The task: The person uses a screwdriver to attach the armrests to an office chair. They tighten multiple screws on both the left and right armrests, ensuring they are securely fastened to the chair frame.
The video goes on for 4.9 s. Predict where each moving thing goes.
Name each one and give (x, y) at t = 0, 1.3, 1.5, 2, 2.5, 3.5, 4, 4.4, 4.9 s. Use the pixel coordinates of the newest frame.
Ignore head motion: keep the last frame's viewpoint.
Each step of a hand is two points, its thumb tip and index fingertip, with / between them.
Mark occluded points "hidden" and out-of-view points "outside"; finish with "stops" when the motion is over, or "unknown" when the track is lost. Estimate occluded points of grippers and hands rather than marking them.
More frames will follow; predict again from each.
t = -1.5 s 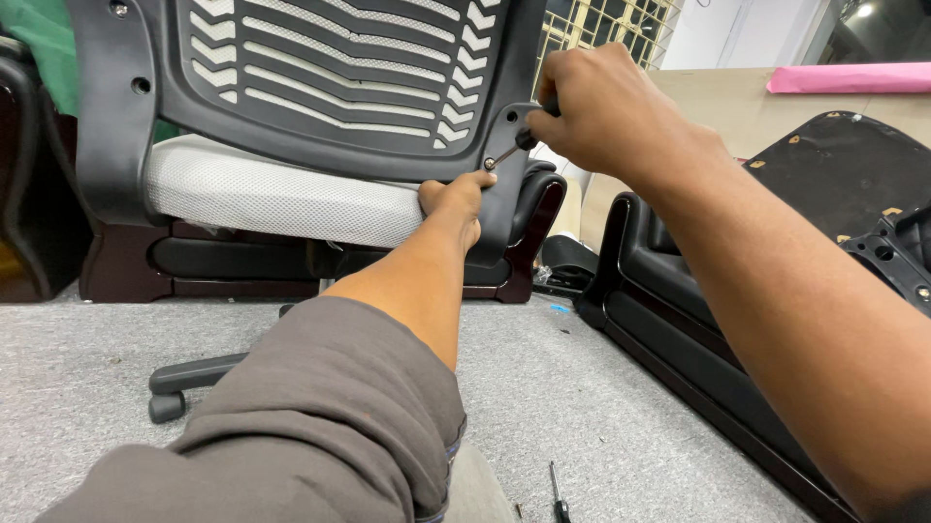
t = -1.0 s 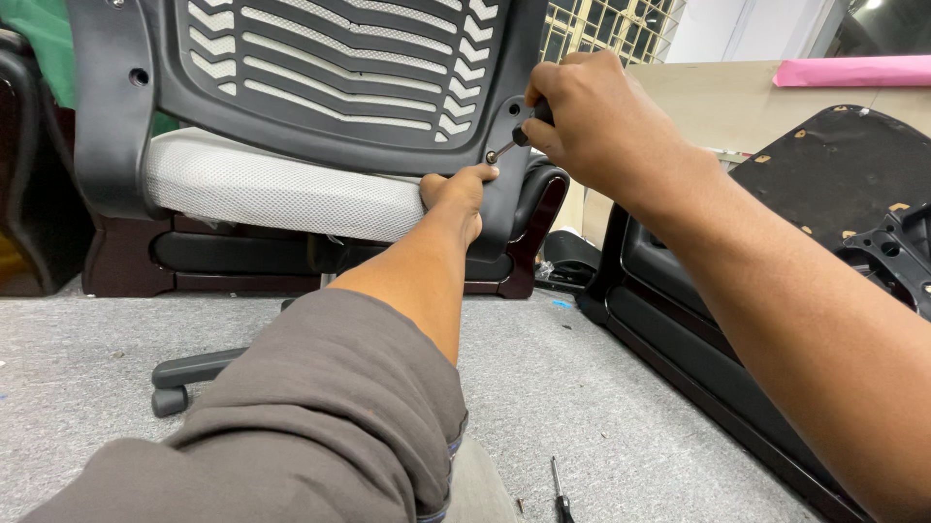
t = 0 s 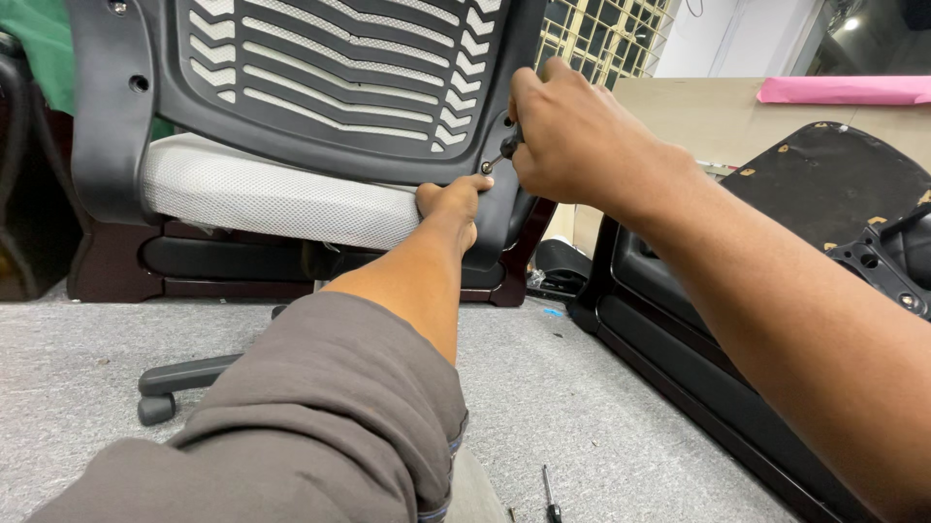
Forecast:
black-handled screwdriver: (511, 145) (510, 155) (514, 150) (545, 160) (542, 166) (529, 164) (555, 151) (539, 154) (539, 172)
left hand: (490, 182)/(457, 192) (490, 179)/(463, 195) (494, 178)/(474, 192) (493, 175)/(468, 189) (501, 172)/(476, 180) (501, 170)/(469, 187) stops
right hand: (517, 142)/(531, 107) (528, 154)/(535, 144) (536, 144)/(538, 138) (557, 169)/(555, 144) (546, 172)/(554, 159) (530, 175)/(551, 162) (566, 136)/(601, 141) (541, 157)/(566, 140) (535, 124)/(554, 121)

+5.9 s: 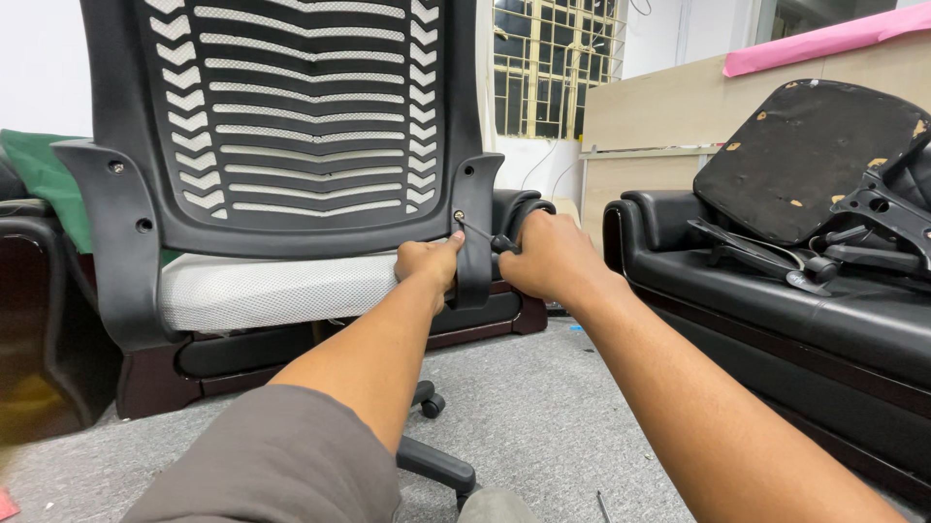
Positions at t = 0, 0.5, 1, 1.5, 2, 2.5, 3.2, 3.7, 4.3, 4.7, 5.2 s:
black-handled screwdriver: (500, 244) (497, 285) (489, 292) (478, 288) (442, 299) (461, 289) (620, 397) outside outside outside outside
black and white mesh office chair: (305, 237) (308, 244) (304, 246) (311, 244) (308, 246) (320, 237) (341, 244) (368, 315) stops
left hand: (459, 236)/(455, 255) (417, 274)/(407, 255) (365, 338)/(369, 267) (354, 338)/(355, 285) (339, 347)/(346, 296) (364, 344)/(367, 290) (389, 356)/(392, 286) (431, 442)/(426, 395) (513, 488)/(510, 481) (533, 498)/(527, 492) (540, 504)/(535, 499)
right hand: (511, 258)/(530, 259) (502, 308)/(515, 308) (489, 318)/(504, 312) (476, 316)/(492, 307) (455, 321)/(465, 304) (475, 312)/(484, 294) (609, 414)/(613, 417) outside outside outside outside

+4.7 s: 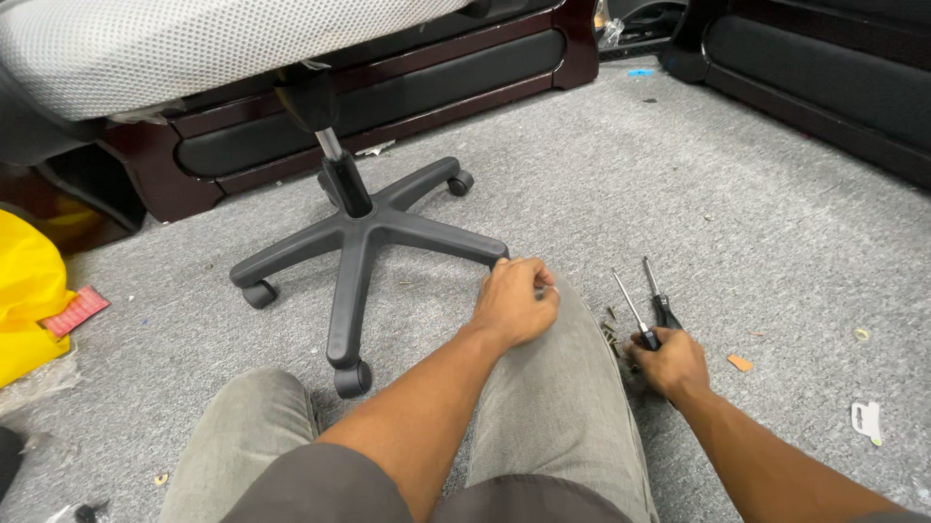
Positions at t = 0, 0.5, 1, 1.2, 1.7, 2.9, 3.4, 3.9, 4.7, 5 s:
black-handled screwdriver: (647, 337) (620, 330) (632, 312) (627, 291) (572, 167) outside outside outside outside outside
black and white mesh office chair: (298, 80) (298, 80) (298, 80) (298, 80) (298, 80) outside outside outside outside outside
small metal screw: hidden hidden hidden hidden (533, 186) outside outside outside outside outside
left hand: (552, 292)/(547, 287) (561, 298)/(556, 293) (513, 269)/(514, 262) (455, 219)/(456, 210) (279, 59)/(285, 62) outside outside outside outside outside
right hand: (626, 348)/(637, 345) (609, 341)/(621, 338) (605, 324)/(618, 320) (594, 302)/(611, 307) (533, 183)/(547, 181) outside outside outside outside outside

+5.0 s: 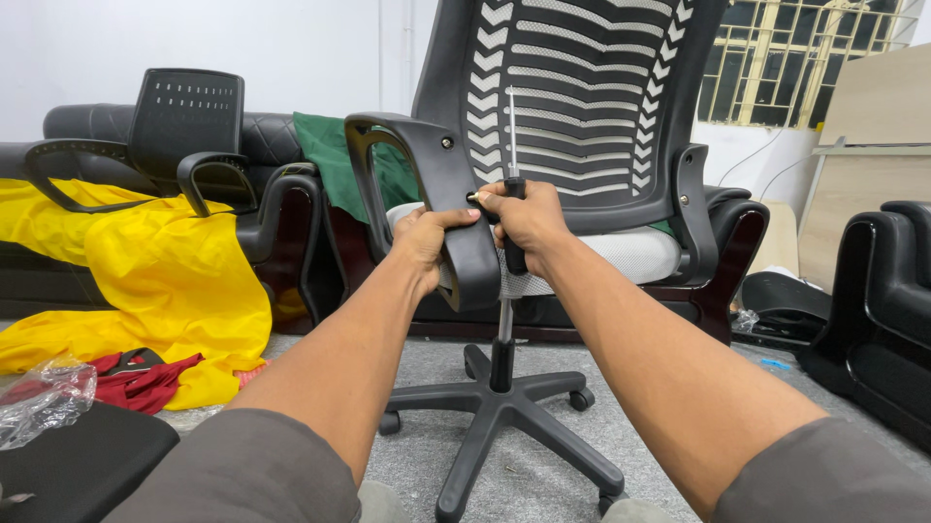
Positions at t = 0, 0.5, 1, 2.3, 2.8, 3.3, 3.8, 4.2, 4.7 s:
black-handled screwdriver: (515, 186) (508, 186) (499, 180) (513, 201) (516, 201) (510, 191) (506, 174) (505, 171) (501, 162)
black and white mesh office chair: (544, 218) (542, 219) (535, 216) (530, 205) stops
small metal screw: (473, 198) (470, 197) (463, 195) (451, 190) stops
left hand: (474, 215)/(457, 205) (470, 211)/(460, 206) (467, 205)/(458, 204) (455, 198)/(441, 197) (459, 200)/(432, 200) stops
right hand: (479, 194)/(479, 198) (474, 197)/(478, 205) (465, 193)/(479, 205) (531, 213)/(527, 195) (524, 209)/(526, 195) (520, 196)/(519, 182) (527, 174)/(532, 146) (524, 147)/(537, 110) (514, 142)/(527, 129)

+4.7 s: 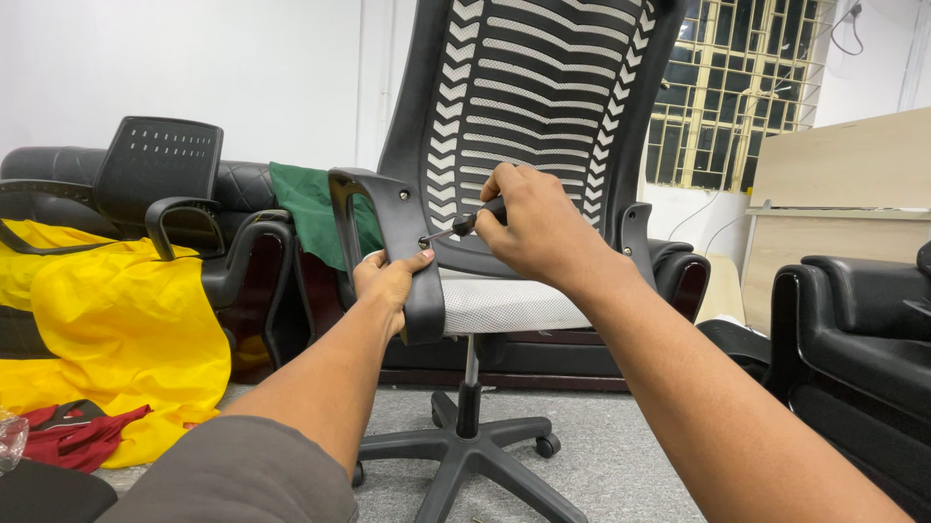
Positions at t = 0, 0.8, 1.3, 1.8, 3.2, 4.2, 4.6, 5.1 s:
right hand: (480, 206)/(492, 194) (491, 242)/(497, 216) (483, 233)/(492, 207) (478, 222)/(499, 199) (482, 221)/(497, 186) (462, 233)/(477, 211) (479, 249)/(481, 223) (475, 245)/(481, 222)

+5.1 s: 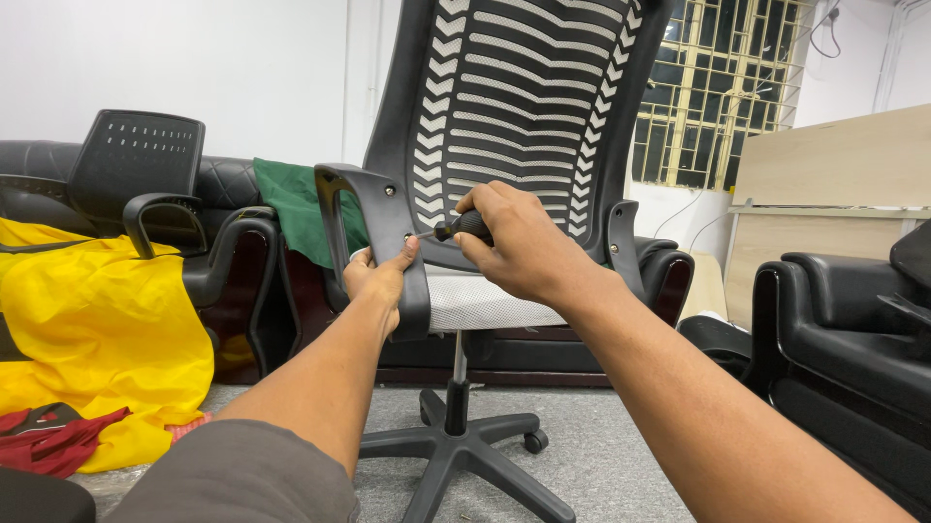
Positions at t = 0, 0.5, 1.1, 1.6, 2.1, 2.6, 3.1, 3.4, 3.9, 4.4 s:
right hand: (461, 239)/(468, 216) (445, 227)/(454, 207) (439, 200)/(470, 197) (458, 226)/(463, 195) (462, 239)/(461, 201) (467, 235)/(467, 200) (464, 241)/(470, 209) (465, 235)/(470, 203) (448, 218)/(484, 210) (460, 217)/(475, 202)

